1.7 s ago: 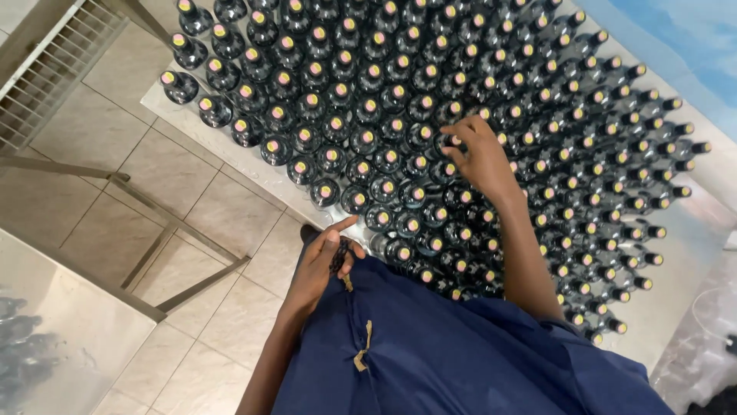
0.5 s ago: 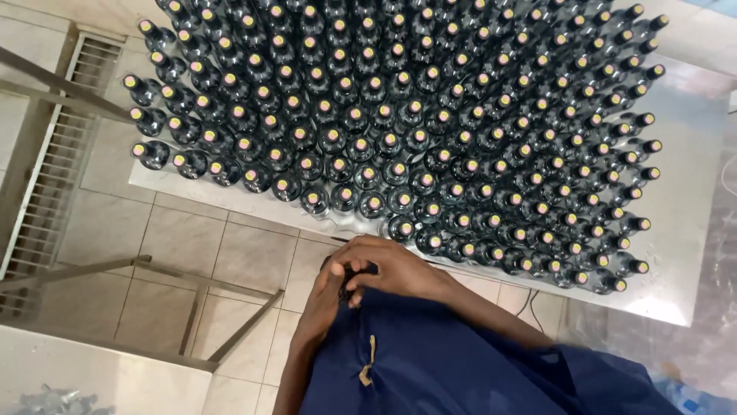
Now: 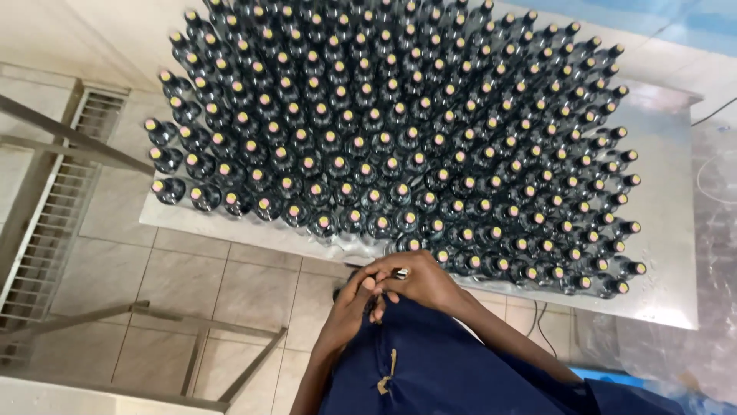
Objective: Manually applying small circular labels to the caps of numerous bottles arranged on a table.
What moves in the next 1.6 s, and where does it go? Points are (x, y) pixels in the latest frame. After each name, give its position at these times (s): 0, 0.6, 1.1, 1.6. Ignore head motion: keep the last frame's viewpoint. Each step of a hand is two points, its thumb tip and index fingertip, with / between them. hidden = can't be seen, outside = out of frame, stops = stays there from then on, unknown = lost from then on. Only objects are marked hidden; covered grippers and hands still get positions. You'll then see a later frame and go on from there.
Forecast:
bunch of clear plastic seals: (373, 300) (366, 253) (337, 264) (339, 255)
clear plastic seal: (378, 280) (417, 125) outside (409, 1)
left hand: (370, 278)/(391, 270) (354, 230)/(366, 218) (323, 240)/(331, 235) (325, 238)/(337, 230)
right hand: (376, 282)/(366, 270) (417, 123)/(411, 129) outside (406, 3)/outside

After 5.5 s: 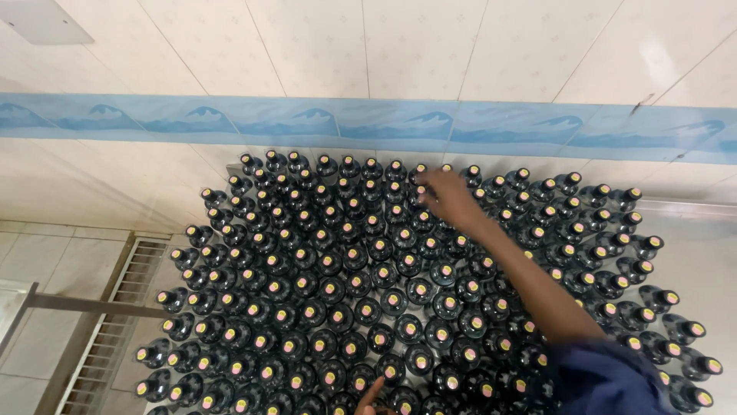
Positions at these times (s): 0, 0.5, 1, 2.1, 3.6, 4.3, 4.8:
clear plastic seal: hidden hidden (410, 388) (451, 172) hidden hidden hidden
clear plastic seal: hidden hidden hidden hidden outside (418, 181) (424, 194)
right hand: (416, 201)/(421, 185) outside (417, 392)/(400, 383) (443, 172)/(445, 171) outside (416, 180)/(410, 169) (417, 197)/(419, 194)

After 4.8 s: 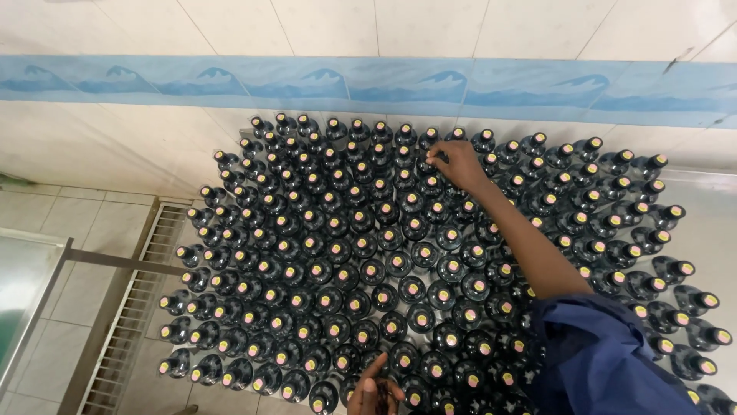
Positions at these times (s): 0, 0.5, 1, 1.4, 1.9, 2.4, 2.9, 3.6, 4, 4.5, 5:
bunch of clear plastic seals: (382, 398) (381, 398) (385, 406) (405, 402) (414, 406) (391, 389) (391, 391) (390, 389) (391, 392) (400, 391) (412, 400)
clear plastic seal: hidden hidden hidden hidden (410, 370) (459, 139) (459, 136) (457, 154) hidden hidden hidden
left hand: (369, 380)/(382, 358) (367, 378)/(382, 358) (371, 378)/(388, 357) (392, 375)/(409, 377) (405, 374)/(425, 357) (380, 372)/(395, 351) (379, 371)/(395, 354) (378, 372)/(394, 354) (380, 371)/(397, 355) (387, 368)/(394, 344) (405, 372)/(420, 359)
right hand: (425, 159)/(427, 156) (429, 159)/(423, 144) (433, 168)/(426, 140) (409, 405)/(384, 383) (417, 375)/(398, 359) (463, 132)/(464, 125) (457, 135)/(456, 128) (454, 161)/(458, 149) (477, 148)/(480, 138) (432, 316)/(419, 294) (411, 377)/(400, 369)

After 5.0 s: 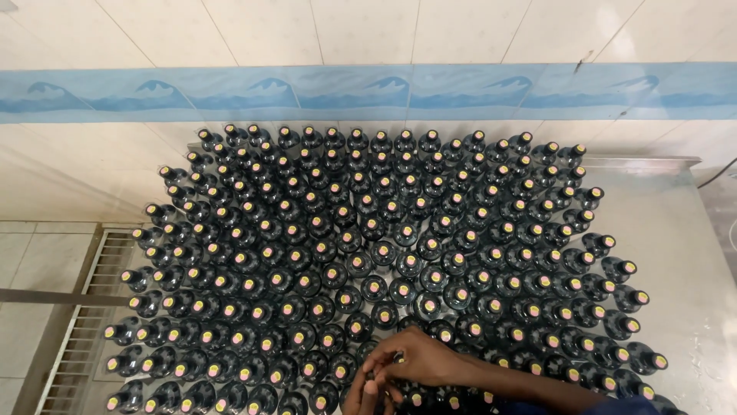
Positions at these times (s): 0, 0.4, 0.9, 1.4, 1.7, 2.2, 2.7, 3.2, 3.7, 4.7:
bunch of clear plastic seals: (380, 399) (373, 390) (362, 387) (353, 385) (348, 383) (356, 387) (367, 394) (360, 400) (341, 412) outside
clear plastic seal: (372, 369) (376, 323) (443, 119) (432, 137) (430, 135) hidden hidden hidden hidden hidden
clear plastic seal: hidden hidden hidden hidden hidden hidden hidden (339, 355) (320, 178) (331, 190)
left hand: (371, 373)/(386, 358) (361, 367)/(366, 344) (335, 352)/(345, 334) unknown
right hand: (375, 375)/(364, 369) (382, 319)/(375, 318) (441, 117)/(436, 106) (427, 138)/(431, 137) (430, 139)/(433, 127) (385, 232)/(375, 228) (360, 384)/(342, 371) (346, 348)/(332, 346) (320, 177)/(312, 172) (332, 200)/(320, 181)

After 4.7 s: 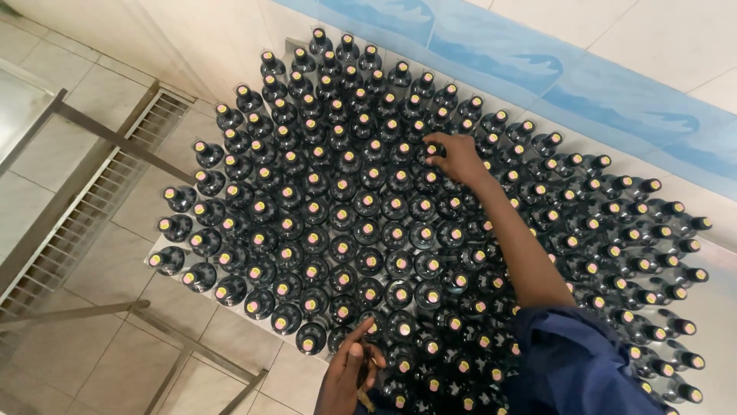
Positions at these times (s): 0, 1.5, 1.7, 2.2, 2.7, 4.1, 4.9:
bunch of clear plastic seals: (364, 369) (373, 369) (364, 369) (364, 368) (366, 365) (366, 367) (401, 375)
left hand: (355, 339)/(371, 319) (365, 339)/(379, 322) (356, 340)/(371, 321) (356, 339)/(371, 320) (358, 336)/(375, 320) (360, 337)/(376, 319) (399, 346)/(422, 333)
right hand: (427, 161)/(424, 136) (465, 137)/(464, 129) (457, 129)/(462, 117) (459, 125)/(456, 125) (459, 135)/(455, 133) (459, 166)/(449, 142) (413, 349)/(400, 329)

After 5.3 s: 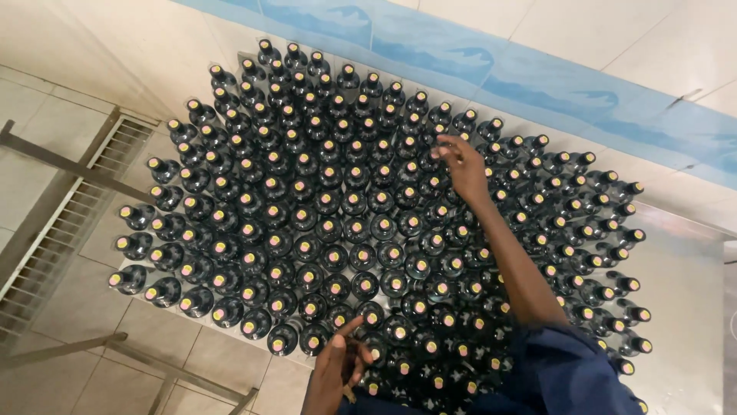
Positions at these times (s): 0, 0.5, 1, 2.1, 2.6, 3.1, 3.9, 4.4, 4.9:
bunch of clear plastic seals: (349, 362) (343, 363) (342, 360) (345, 360) (343, 361) (358, 353) (338, 362) (327, 360) (326, 361)
clear plastic seal: hidden hidden hidden hidden hidden hidden (376, 172) (385, 158) (384, 175)
left hand: (338, 331)/(360, 318) (332, 333)/(353, 320) (330, 331)/(352, 319) (333, 331)/(357, 321) (333, 332)/(355, 322) (344, 325)/(360, 307) (325, 335)/(351, 324) (312, 339)/(340, 325) (311, 340)/(340, 326)
right hand: (439, 148)/(437, 136) (431, 142)/(427, 132) (437, 135)/(434, 127) (433, 161)/(437, 156) (436, 163)/(430, 144) (363, 346)/(346, 326) (378, 173)/(374, 171) (388, 158)/(380, 152) (378, 180)/(382, 172)

